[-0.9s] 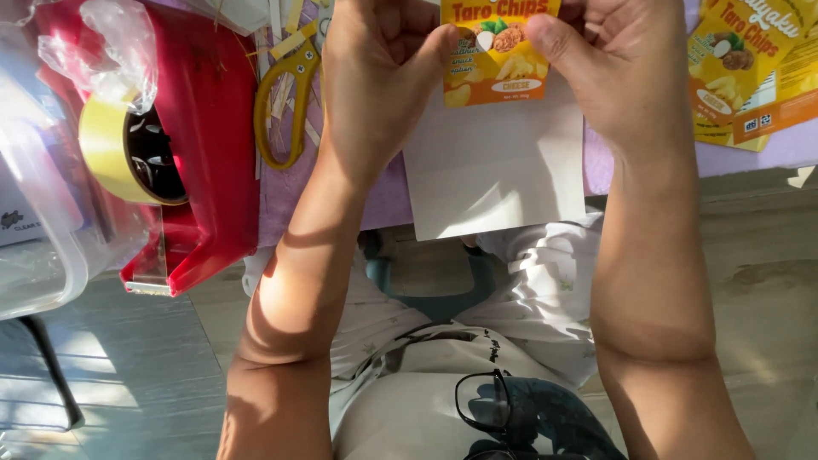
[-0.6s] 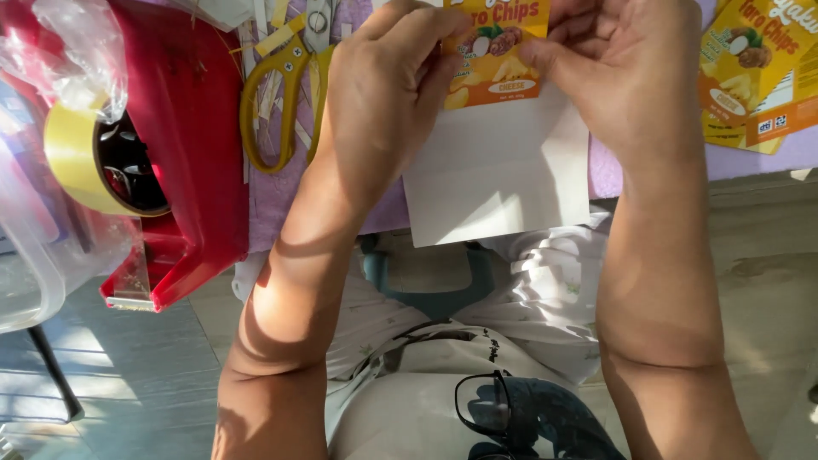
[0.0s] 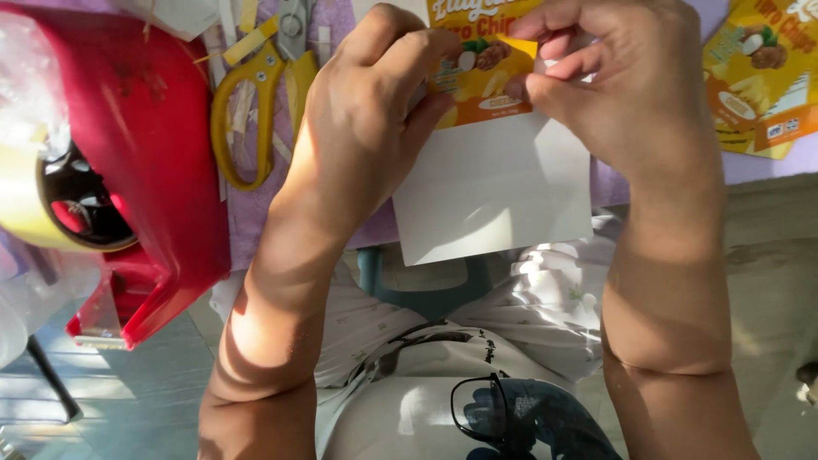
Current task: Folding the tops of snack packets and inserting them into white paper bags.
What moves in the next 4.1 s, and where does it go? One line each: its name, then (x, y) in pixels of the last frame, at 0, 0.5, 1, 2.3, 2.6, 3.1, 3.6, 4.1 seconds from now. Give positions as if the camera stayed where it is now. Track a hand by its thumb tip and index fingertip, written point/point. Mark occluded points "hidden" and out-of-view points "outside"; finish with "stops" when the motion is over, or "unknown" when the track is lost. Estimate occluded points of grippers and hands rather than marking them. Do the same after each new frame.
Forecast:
left hand: (438, 91)/(447, 39) (439, 94)/(444, 41) (441, 96)/(444, 43) (441, 100)/(445, 39) (441, 97)/(444, 36) (441, 100)/(443, 37) (447, 92)/(468, 1) (455, 95)/(464, 2)
right hand: (541, 76)/(515, 32) (535, 78)/(519, 35) (524, 76)/(517, 34) (535, 81)/(512, 31) (529, 79)/(514, 31) (530, 80)/(513, 25) (532, 80)/(486, 1) (520, 48)/outside

